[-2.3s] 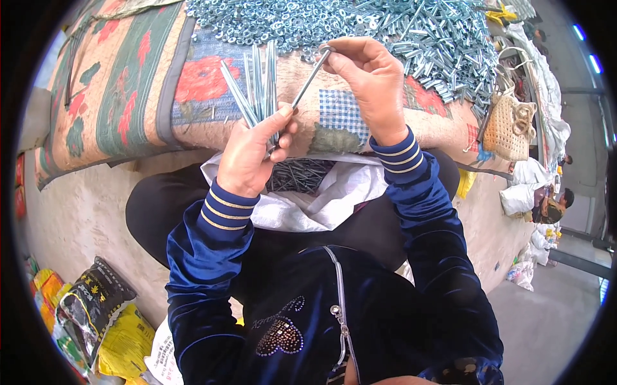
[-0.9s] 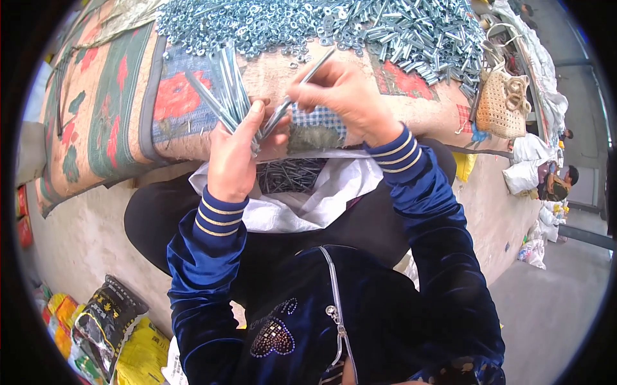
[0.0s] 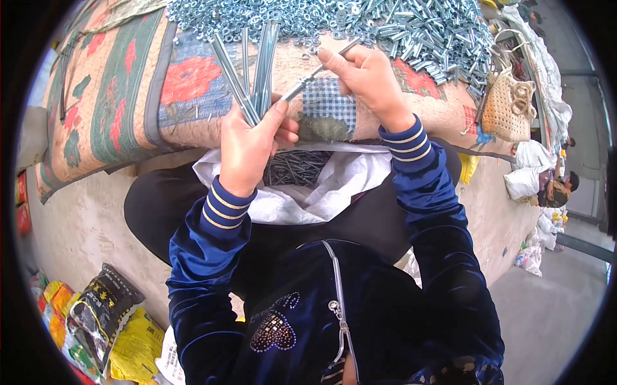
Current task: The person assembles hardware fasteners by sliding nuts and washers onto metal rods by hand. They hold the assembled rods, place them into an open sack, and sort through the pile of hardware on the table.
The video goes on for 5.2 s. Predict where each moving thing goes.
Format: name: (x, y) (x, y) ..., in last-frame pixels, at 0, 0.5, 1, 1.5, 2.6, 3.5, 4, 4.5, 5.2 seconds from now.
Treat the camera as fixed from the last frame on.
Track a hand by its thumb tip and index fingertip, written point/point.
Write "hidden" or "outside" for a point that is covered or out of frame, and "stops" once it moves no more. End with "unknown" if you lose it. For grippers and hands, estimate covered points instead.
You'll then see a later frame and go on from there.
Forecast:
bunch of long metal bolts: (251, 89) (252, 90) (256, 89) (260, 103) (255, 102) (242, 96) (253, 96) (245, 96) (254, 95)
long metal bolt: (314, 74) (313, 74) (323, 129) hidden hidden hidden hidden hidden hidden
long metal bolt: hidden hidden hidden hidden (296, 98) (277, 85) (296, 91) (289, 83) (311, 78)
small hex nut: hidden hidden hidden hidden hidden hidden hidden (312, 41) (305, 83)
left hand: (284, 103)/(285, 102) (283, 103)/(285, 102) (281, 102)/(290, 103) (270, 104)/(289, 105) (281, 111)/(290, 103) (270, 105)/(276, 103) (282, 109)/(286, 106) (275, 107)/(276, 101) (279, 105)/(290, 111)
right hand: (327, 57)/(319, 53) (319, 65)/(313, 61) (316, 102)/(314, 90) (327, 92)/(329, 76) (298, 102)/(299, 91) (324, 52)/(323, 44) (321, 60)/(315, 48) (319, 46)/(317, 41) (310, 70)/(305, 72)

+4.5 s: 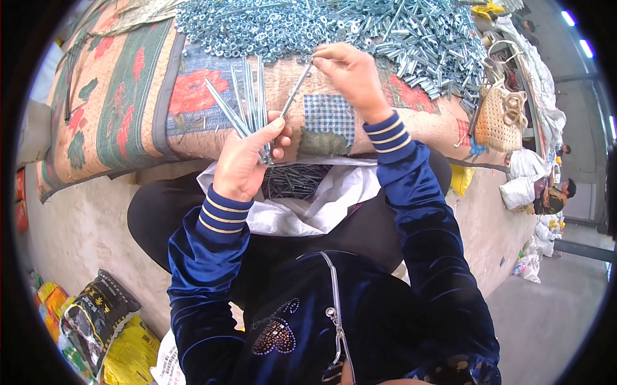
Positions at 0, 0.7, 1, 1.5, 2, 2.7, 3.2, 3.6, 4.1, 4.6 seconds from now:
bunch of long metal bolts: (250, 110) (258, 109) (250, 104) (255, 106) (253, 101) (264, 109) (267, 113) (273, 111) (240, 102) (241, 105)
long metal bolt: (291, 99) (312, 94) (311, 92) (314, 90) hidden hidden hidden hidden hidden hidden
long metal bolt: hidden hidden hidden hidden (283, 104) (301, 114) (308, 120) (321, 121) (279, 109) (273, 107)
short metal sleeve: hidden hidden hidden hidden (379, 51) (335, 76) (337, 87) (339, 106) (262, 145) (259, 146)
small hex nut: (312, 59) (306, 99) (305, 100) (304, 102) hidden hidden hidden hidden hidden hidden
left hand: (278, 122)/(279, 116) (282, 119)/(292, 125) (282, 121)/(285, 122) (283, 121)/(284, 121) (278, 121)/(281, 119) (291, 127)/(298, 131) (297, 136)/(301, 137) (300, 140)/(302, 141) (268, 113)/(277, 115) (267, 113)/(277, 115)
right hand: (319, 64)/(317, 59) (312, 87)/(306, 89) (319, 74)/(318, 84) (316, 80)/(312, 82) (375, 60)/(371, 49) (340, 76)/(326, 64) (346, 88)/(329, 84) (350, 104)/(335, 95) (329, 63)/(318, 49) (345, 82)/(337, 75)

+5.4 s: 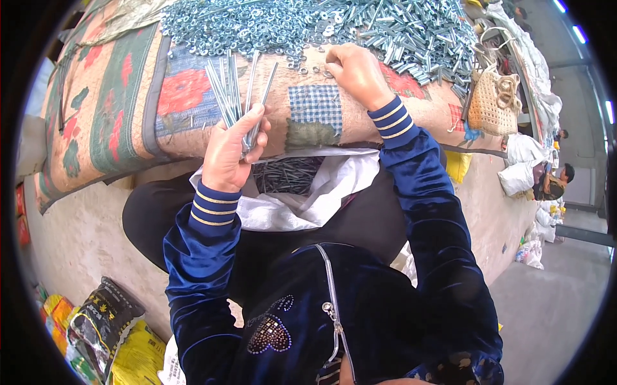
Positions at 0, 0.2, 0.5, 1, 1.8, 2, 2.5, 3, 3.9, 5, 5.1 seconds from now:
bunch of long metal bolts: (230, 98) (237, 98) (248, 98) (222, 88) (247, 91) (246, 91) (264, 102) (264, 101) (263, 101) (240, 100) (239, 102)
long metal bolt: (263, 101) (269, 101) (282, 104) (263, 88) (286, 109) (287, 113) (312, 94) (316, 90) (311, 89) hidden hidden
short metal sleeve: (251, 141) (256, 140) (264, 139) (248, 129) (268, 133) (268, 136) (282, 123) (297, 110) (292, 112) hidden hidden
left hand: (260, 107)/(267, 110) (265, 110)/(270, 111) (277, 113)/(281, 115) (258, 100)/(259, 98) (272, 107)/(278, 115) (271, 105)/(279, 113) (283, 119)/(293, 129) (289, 122)/(288, 124) (286, 121)/(284, 122) (264, 115)/(271, 116) (265, 116)/(273, 116)
right hand: (330, 64)/(333, 56) (328, 62)/(332, 59) (308, 64)/(309, 62) (300, 45)/(303, 39) (317, 70)/(312, 66) (314, 82)/(315, 73) (317, 81)/(312, 82) (323, 67)/(317, 72) (315, 79)/(307, 72) (379, 44)/(379, 43) (375, 46)/(373, 43)

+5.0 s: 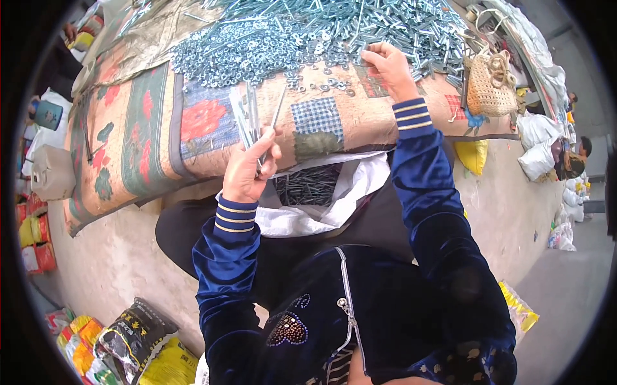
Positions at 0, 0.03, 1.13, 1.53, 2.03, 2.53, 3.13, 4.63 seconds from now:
bunch of long metal bolts: (248, 123) (248, 125) (237, 120) (229, 119) (258, 123) (255, 119) (206, 118) (238, 118)
long metal bolt: (275, 119) (273, 122) (267, 123) (260, 117) (287, 130) (287, 132) (238, 107) (280, 130)
short metal sleeve: (363, 53) (354, 55) (258, 154) (264, 156) (273, 158) (270, 160) (238, 145) (265, 154)
left hand: (270, 133)/(277, 134) (271, 133)/(279, 133) (259, 127)/(266, 130) (258, 130)/(262, 129) (281, 136)/(281, 140) (282, 137)/(284, 142) (237, 120)/(239, 122) (258, 126)/(268, 129)
right hand: (362, 53)/(363, 52) (357, 55)/(356, 53) (353, 77)/(354, 73) (346, 80)/(351, 77) (335, 80)/(335, 80) (313, 96)/(312, 95) (260, 72)/(254, 63) (281, 123)/(285, 125)

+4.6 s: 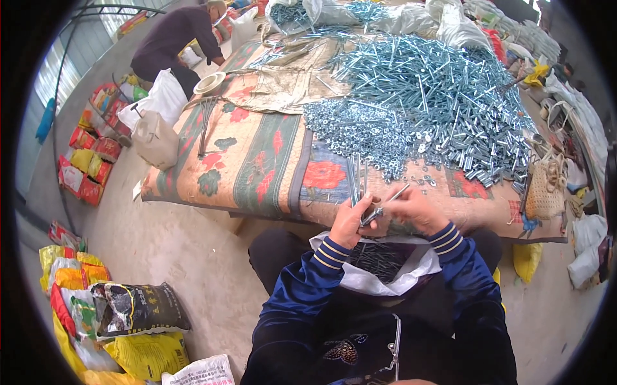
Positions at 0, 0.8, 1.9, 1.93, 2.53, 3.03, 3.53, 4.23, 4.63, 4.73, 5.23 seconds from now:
bunch of long metal bolts: (357, 185) (373, 197) (362, 188) (364, 187) (360, 189) (360, 191) (370, 197) (359, 193) (352, 190) (354, 189) (364, 196)
long metal bolt: (386, 204) (408, 196) (398, 183) (399, 183) hidden hidden hidden hidden hidden hidden hidden
long metal bolt: hidden hidden hidden hidden hidden (380, 199) (389, 211) (377, 202) (370, 197) (372, 198) (388, 207)
short metal sleeve: (368, 218) hidden (382, 196) (382, 197) hidden hidden hidden hidden hidden hidden hidden
short metal sleeve: hidden hidden hidden hidden (460, 144) (365, 220) (373, 226) (363, 220) (358, 217) (359, 218) (372, 225)
left hand: (371, 196)/(376, 201) (385, 211)/(390, 218) (377, 205)/(376, 206) (377, 204)/(376, 205) (369, 202)/(372, 204) (374, 203)/(376, 207) (384, 208)/(387, 212) unknown
right hand: (388, 199)/(389, 202) (410, 188)/(408, 193) (399, 185)/(398, 186) (399, 184)/(397, 187) (449, 148)/(453, 146) (436, 160)/(433, 155) (404, 197)/(400, 191) (437, 176)/(439, 174) (431, 183)/(431, 178) (434, 181)/(436, 178) (407, 190)/(409, 184)

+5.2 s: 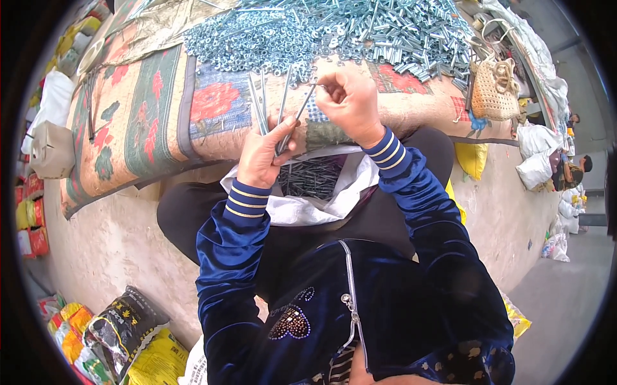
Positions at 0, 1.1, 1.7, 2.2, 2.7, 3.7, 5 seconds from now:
bunch of long metal bolts: (264, 111) (240, 106) (261, 106) (273, 108) (271, 107) (283, 111) (273, 113)
long metal bolt: (298, 116) (277, 106) (298, 119) (318, 92) (322, 90) (317, 91) hidden
short metal sleeve: (283, 144) hidden hidden (301, 112) (300, 111) (300, 114) hidden
left hand: (290, 120)/(293, 122) (272, 118)/(264, 120) (281, 112)/(290, 119) (295, 121)/(299, 127) (294, 119)/(294, 120) (288, 124)/(288, 131) (294, 119)/(296, 123)
right hand: (320, 90)/(321, 82) (313, 68)/(312, 68) (296, 108)/(300, 112) (322, 81)/(314, 80) (317, 83)/(314, 88) (307, 106)/(305, 100) (332, 78)/(328, 75)

